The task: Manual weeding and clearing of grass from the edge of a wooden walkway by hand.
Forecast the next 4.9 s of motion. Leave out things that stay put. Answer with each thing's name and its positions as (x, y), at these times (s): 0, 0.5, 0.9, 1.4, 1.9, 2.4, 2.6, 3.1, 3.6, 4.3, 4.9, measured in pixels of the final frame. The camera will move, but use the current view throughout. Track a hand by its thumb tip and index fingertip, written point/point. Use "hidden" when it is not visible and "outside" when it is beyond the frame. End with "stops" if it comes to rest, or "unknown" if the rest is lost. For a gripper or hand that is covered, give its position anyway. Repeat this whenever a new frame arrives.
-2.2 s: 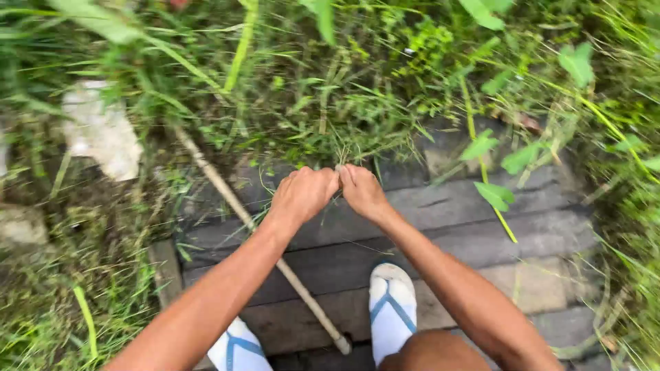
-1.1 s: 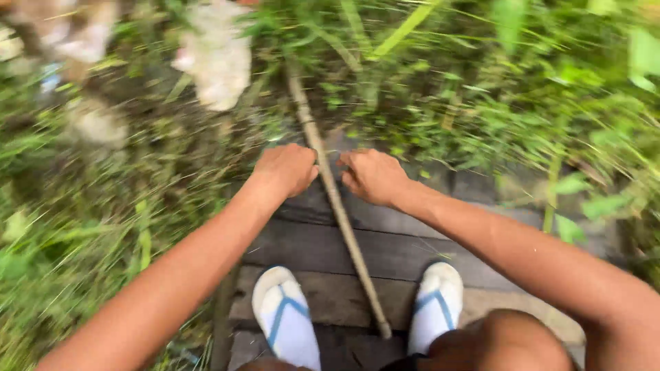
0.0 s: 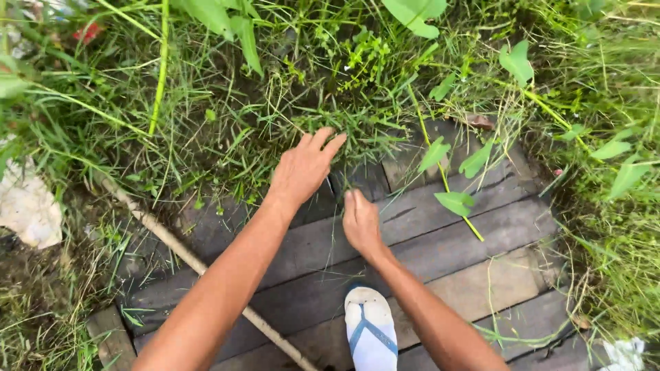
handful of grass blades: (348, 185) (320, 155) (325, 177) (227, 236) outside hidden hidden hidden hidden hidden hidden
clump of grass with muddy roots: hidden hidden hidden hidden hidden hidden hidden (295, 150) (381, 164) (347, 177) (329, 145)
left hand: (327, 162)/(341, 136) (308, 167)/(308, 174) (311, 180)/(313, 186) (215, 237)/(218, 225) outside (120, 287)/(130, 279) (225, 237)/(230, 219) (255, 206)/(259, 193) (296, 185)/(298, 179) (311, 174)/(316, 167) (283, 185)/(291, 181)
right hand: (349, 193)/(349, 209) (334, 169)/(324, 160) (330, 189)/(329, 183) (230, 239)/(230, 229) outside (157, 275)/(161, 269) (289, 220)/(278, 208) (289, 157)/(289, 167) (370, 177)/(386, 170) (348, 189)/(347, 202) (314, 159)/(324, 167)

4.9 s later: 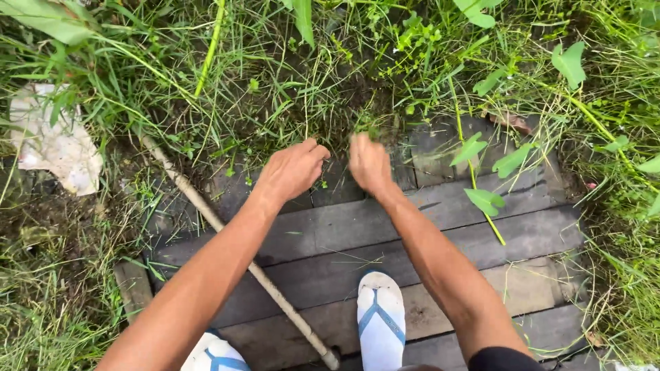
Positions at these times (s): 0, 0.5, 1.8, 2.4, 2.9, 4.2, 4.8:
clump of grass with muddy roots: (363, 129) (271, 157) outside hidden hidden hidden hidden
small tuft of weeds: hidden hidden hidden hidden hidden (336, 158) (292, 204)
left hand: (317, 162)/(325, 159) (254, 158)/(255, 159) outside (122, 257)/(123, 253) (251, 197)/(246, 197) (277, 182)/(279, 186) (230, 206)/(230, 206)
right hand: (347, 141)/(355, 151) (268, 150)/(275, 134) outside (141, 250)/(135, 245) (306, 175)/(309, 142) (322, 168)/(330, 131) (295, 204)/(299, 203)

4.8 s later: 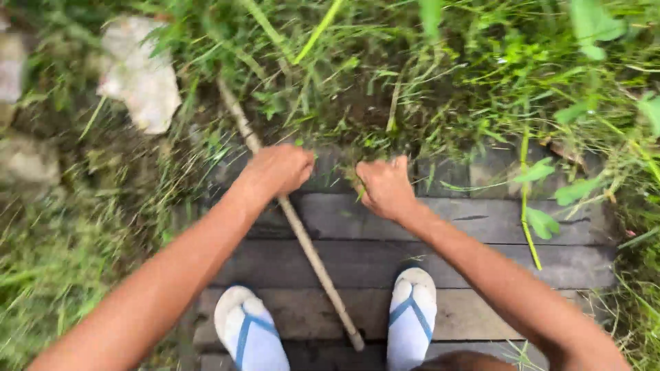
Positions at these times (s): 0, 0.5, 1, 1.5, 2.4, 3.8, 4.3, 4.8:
small tuft of weeds: (359, 183) (111, 264) hidden hidden hidden hidden hidden hidden
left hand: (307, 171)/(303, 171) (83, 260)/(83, 265) (219, 197)/(208, 198) (383, 142)/(383, 133) (406, 139)/(413, 127) (333, 145)/(333, 143) (415, 90)/(408, 87) (444, 97)/(440, 83)
right hand: (361, 183)/(366, 184) (128, 264)/(107, 254) (247, 189)/(246, 189) (435, 118)/(451, 92) (448, 128)/(428, 134) (357, 146)/(351, 144) (424, 84)/(419, 88) (466, 149)/(451, 154)

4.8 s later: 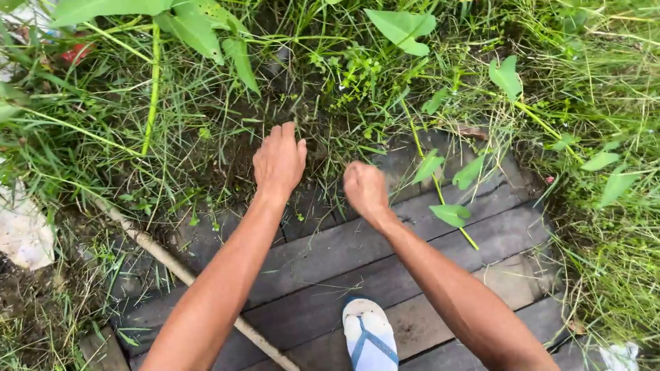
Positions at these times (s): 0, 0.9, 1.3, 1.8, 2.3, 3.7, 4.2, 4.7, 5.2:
green vine stem with broad leaves: (434, 175) (434, 175) (434, 175) (391, 182) (364, 217) (364, 217) (388, 176) (395, 193) (384, 204)
bunch of thin grass stalks: hidden (393, 168) (445, 114) (393, 173) (275, 187) hidden hidden hidden hidden
left hand: (300, 142)/(294, 128) (340, 161)/(340, 149) (373, 162)/(375, 150) (356, 168)/(358, 155) (240, 221)/(244, 199) (258, 256)/(257, 239) (377, 168)/(373, 161) (381, 153)/(374, 151) (402, 155)/(391, 163)
right hand: (352, 176)/(343, 183) (399, 177)/(386, 181) (434, 113)/(439, 123) (390, 172)/(383, 178) (281, 205)/(291, 211) (298, 231)/(288, 227) (392, 134)/(391, 141) (403, 147)/(390, 162) (394, 171)/(389, 177)

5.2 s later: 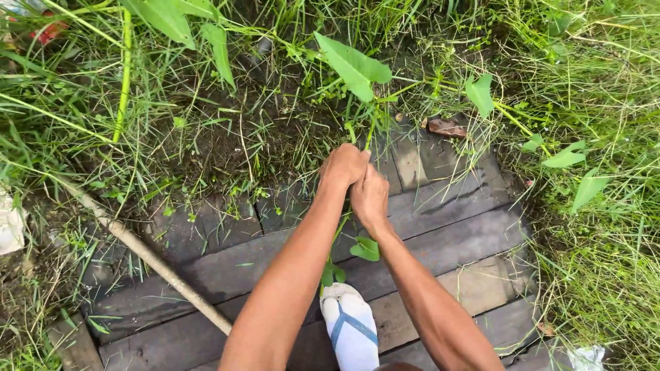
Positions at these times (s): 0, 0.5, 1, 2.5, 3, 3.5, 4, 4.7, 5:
green vine stem with broad leaves: (348, 206) (278, 211) (98, 292) outside stops
wisp of grass: hidden hidden hidden (331, 189) (244, 210) (6, 358) hidden hidden hidden
left hand: (370, 157)/(362, 165) (283, 183)/(281, 192) (95, 243)/(101, 251) (301, 206)/(285, 212) (211, 220)/(217, 224) outside (44, 327)/(41, 339) (280, 211)/(281, 207) (273, 213)/(288, 202)
right hand: (361, 173)/(357, 179) (315, 197)/(310, 209) (114, 231)/(105, 201) (313, 195)/(335, 180) (251, 214)/(260, 221) outside (60, 302)/(74, 289) (302, 212)/(307, 213) (296, 210)/(299, 218)

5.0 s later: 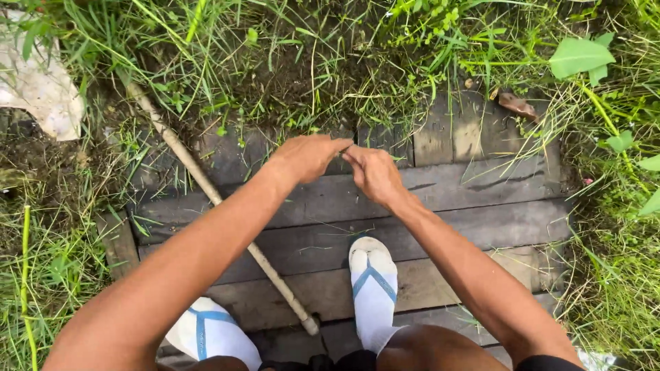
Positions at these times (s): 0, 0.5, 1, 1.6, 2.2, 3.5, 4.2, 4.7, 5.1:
left hand: (334, 153)/(348, 146) (164, 179)/(163, 188) (65, 241)/(58, 257) (311, 135)/(299, 147) (354, 134)/(341, 139) (387, 96)/(371, 108) (352, 75)/(339, 100) (359, 91)/(345, 117) (361, 126)/(343, 144)
right hand: (349, 158)/(349, 167) (198, 173)/(191, 169) (86, 203)/(101, 203) (354, 132)/(382, 146) (365, 177)/(372, 188) (417, 53)/(428, 66) (393, 19)/(376, 24) (385, 64)/(373, 89) (394, 112)/(396, 129)

